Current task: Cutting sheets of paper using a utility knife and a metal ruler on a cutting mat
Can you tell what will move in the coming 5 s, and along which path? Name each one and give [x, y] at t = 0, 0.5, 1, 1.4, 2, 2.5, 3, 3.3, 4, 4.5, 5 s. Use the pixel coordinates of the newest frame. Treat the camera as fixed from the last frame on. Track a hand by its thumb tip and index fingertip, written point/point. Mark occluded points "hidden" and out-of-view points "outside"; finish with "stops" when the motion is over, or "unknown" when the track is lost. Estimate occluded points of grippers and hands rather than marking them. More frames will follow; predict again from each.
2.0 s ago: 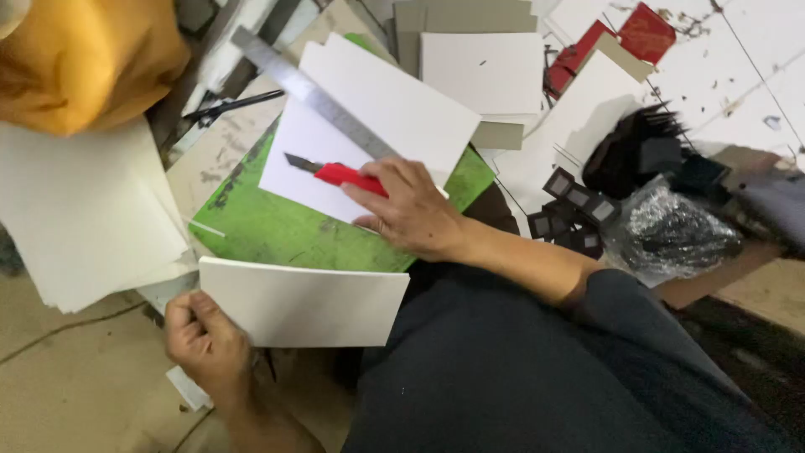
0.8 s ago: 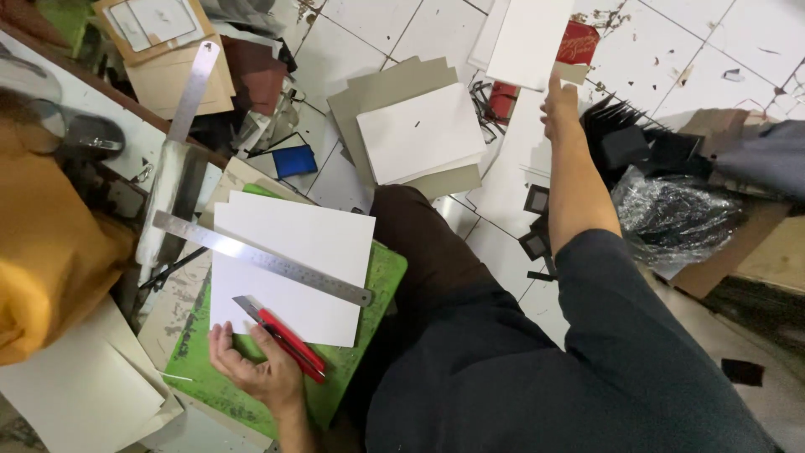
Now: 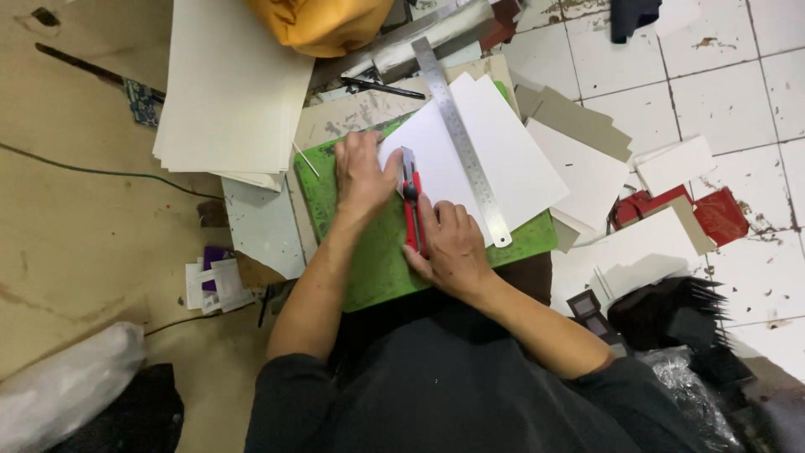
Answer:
wide stack of white paper: [475, 161] [468, 171] [423, 209] [377, 231] [401, 219] stops
steel ruler: [462, 142] [455, 129] [391, 182] [344, 228] [369, 235] [328, 236] [419, 208] [440, 214] [444, 209] stops
red utility knife: [413, 208] [487, 158] [455, 172] [453, 128] [451, 136] stops
black pen: [384, 88] [384, 88] [384, 88] [384, 88] [382, 84] [385, 116] [497, 243] [532, 272] [534, 262] [540, 259] [548, 246]
left hand: [400, 156]/[381, 138] [406, 150]/[383, 141] [357, 238]/[355, 252] [361, 299]/[364, 311] [342, 306]/[307, 292] [228, 273]/[241, 279] [357, 165]/[341, 171] [362, 172]/[334, 161] [356, 166]/[335, 161] stops
right hand: [404, 245]/[422, 195] [485, 191]/[496, 167] [454, 198]/[466, 174] [471, 149]/[459, 125] [407, 96]/[407, 88] [416, 108]/[401, 104] [482, 254]/[488, 219] [530, 277]/[529, 247] [533, 259]/[532, 235] [535, 254]/[533, 232] [543, 255]/[541, 230]

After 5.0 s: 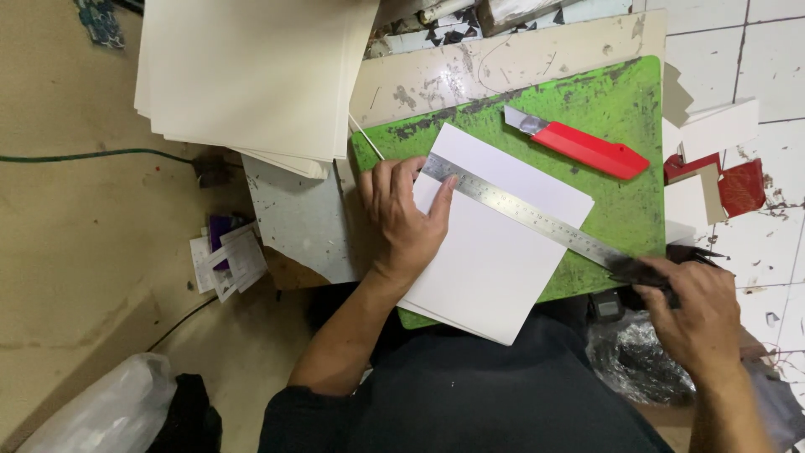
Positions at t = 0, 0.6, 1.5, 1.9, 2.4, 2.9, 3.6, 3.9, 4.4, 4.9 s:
steel ruler: [535, 220] [545, 216] [556, 216] [556, 216] [556, 216] [556, 216] [536, 206] [497, 297] [481, 319] [479, 315]
black pen: [654, 282] [728, 261] [614, 210] [611, 211] [612, 211] [621, 210] [622, 283] [589, 366] [566, 370] [563, 368]
left hand: [452, 177]/[423, 165] [463, 175]/[433, 166] [463, 177]/[436, 159] [466, 176]/[440, 159] [465, 175]/[438, 159] [467, 176]/[439, 161] [391, 274]/[361, 258] [408, 311]/[370, 286] [397, 297]/[374, 286] [394, 294]/[373, 283]
right hand: [642, 288]/[645, 259] [696, 375]/[715, 219] [548, 201]/[558, 198] [549, 201]/[557, 198] [548, 198]/[557, 198] [553, 199]/[562, 199] [607, 264]/[607, 250] [559, 360]/[564, 329] [539, 358]/[544, 336] [535, 356]/[542, 334]

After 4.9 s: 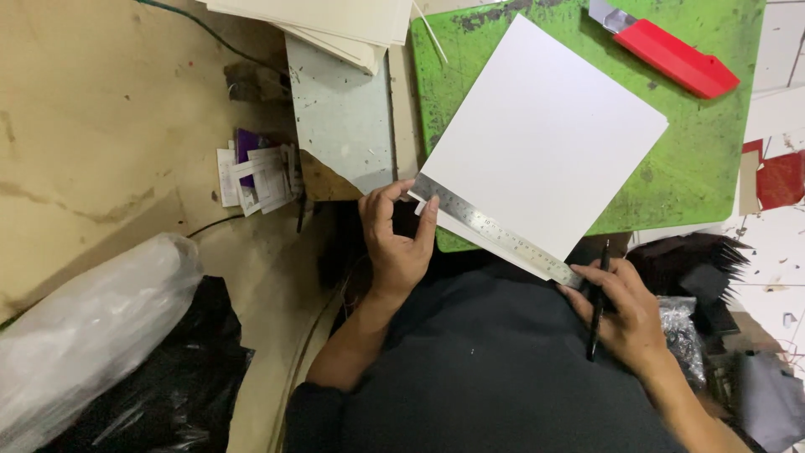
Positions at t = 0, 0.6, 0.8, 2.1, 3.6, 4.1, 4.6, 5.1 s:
red utility knife: [665, 50] [665, 50] [665, 50] [665, 50] [665, 50] [665, 50] [663, 22] [599, 254]
black pen: [599, 299] [662, 295] [612, 248] [579, 247] [616, 27] outside stops
left hand: [431, 200]/[412, 184] [435, 197]/[419, 175] [437, 196]/[421, 173] [434, 197]/[420, 173] [436, 200]/[419, 175] [433, 203]/[422, 180] [435, 198]/[422, 172] [437, 191]/[425, 165]
right hand: [567, 291]/[578, 266] [619, 258]/[605, 229] [548, 237]/[546, 231] [520, 233]/[523, 227] [563, 85]/[587, 89] outside [636, 29]/[663, 3] [562, 275]/[594, 228]

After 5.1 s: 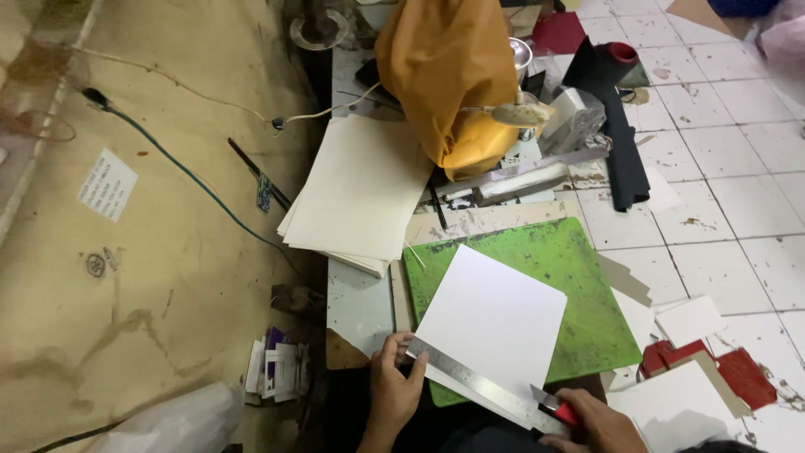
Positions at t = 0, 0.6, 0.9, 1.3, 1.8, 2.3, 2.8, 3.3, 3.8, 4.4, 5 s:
wide stack of white paper: [489, 330] [487, 333] [479, 340] [470, 354] [475, 294] [478, 309] [490, 313] [491, 310] [490, 308] [488, 311] [494, 307]
steel ruler: [491, 390] [598, 313] [602, 317] [600, 334] [601, 324] [601, 324] [601, 324] [601, 324] [601, 324] [601, 324] [595, 320]
red utility knife: [565, 411] [639, 379] [655, 381] [666, 374] [668, 313] [664, 330] [651, 342] [651, 348] [600, 372] [609, 368] [639, 393]
left hand: [423, 356]/[413, 337] [510, 312]/[517, 272] [515, 328]/[522, 276] [509, 335]/[500, 290] [423, 300]/[417, 278] [429, 324]/[413, 300] [432, 324]/[423, 301] [433, 310]/[428, 314] [467, 266]/[469, 262] [469, 265]/[469, 259] [473, 266]/[459, 248]
right hand: [545, 441]/[556, 392] [589, 379]/[609, 352] [599, 380]/[617, 354] [605, 375]/[620, 350] [566, 312]/[576, 289] [562, 327]/[570, 300] [568, 324]/[576, 303] [572, 337]/[580, 324] [546, 374]/[546, 367] [561, 389]/[551, 372] [595, 415]/[621, 374]

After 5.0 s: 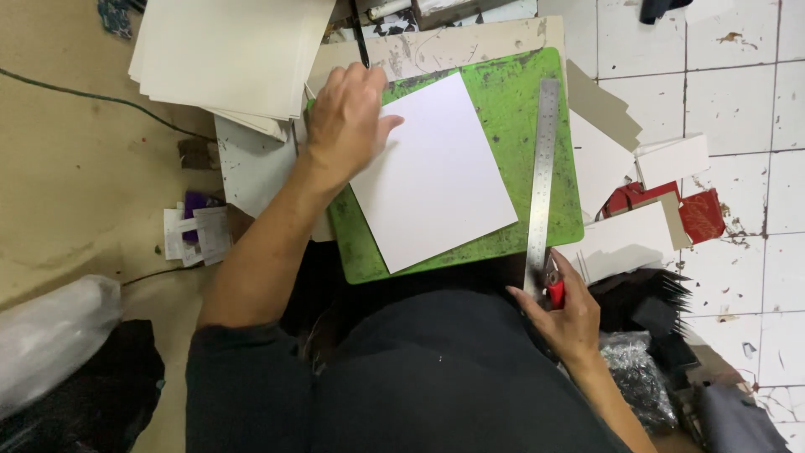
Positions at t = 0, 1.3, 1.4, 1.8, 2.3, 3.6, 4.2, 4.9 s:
steel ruler: [540, 195] [432, 170] [433, 169] [432, 166] [431, 163] [431, 167] [430, 169] [436, 180]
red utility knife: [555, 289] [476, 279] [475, 277] [474, 273] [472, 272] [472, 275] [471, 275] [508, 89]
left hand: [399, 120]/[380, 94] [429, 194]/[406, 117] [429, 194]/[408, 118] [431, 193]/[410, 118] [431, 191]/[408, 113] [430, 194]/[411, 118] [439, 198]/[411, 117] [444, 211]/[409, 126]
right hand: [515, 291]/[554, 253] [462, 279]/[468, 244] [462, 279]/[467, 244] [459, 276]/[464, 235] [461, 277]/[469, 234] [464, 274]/[463, 237] [467, 273]/[464, 238] [495, 109]/[498, 67]

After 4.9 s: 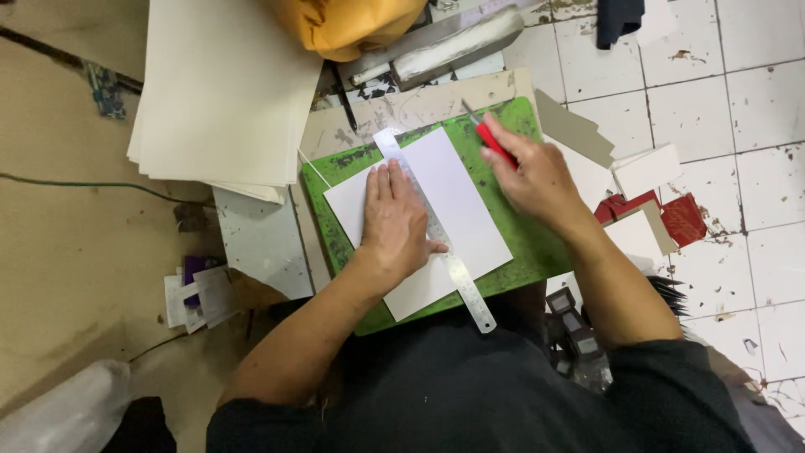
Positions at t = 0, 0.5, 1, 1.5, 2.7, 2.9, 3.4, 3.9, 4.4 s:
red utility knife: [494, 142] [438, 186] [426, 183] [471, 261] [424, 181] [448, 218] [512, 305] [427, 173] [470, 260]
right hand: [485, 161]/[483, 123] [446, 207]/[439, 164] [441, 218]/[428, 166] [488, 304]/[471, 249] [436, 219]/[421, 165] [451, 259]/[447, 209] [556, 372]/[513, 302] [447, 207]/[428, 160] [498, 306]/[473, 250]

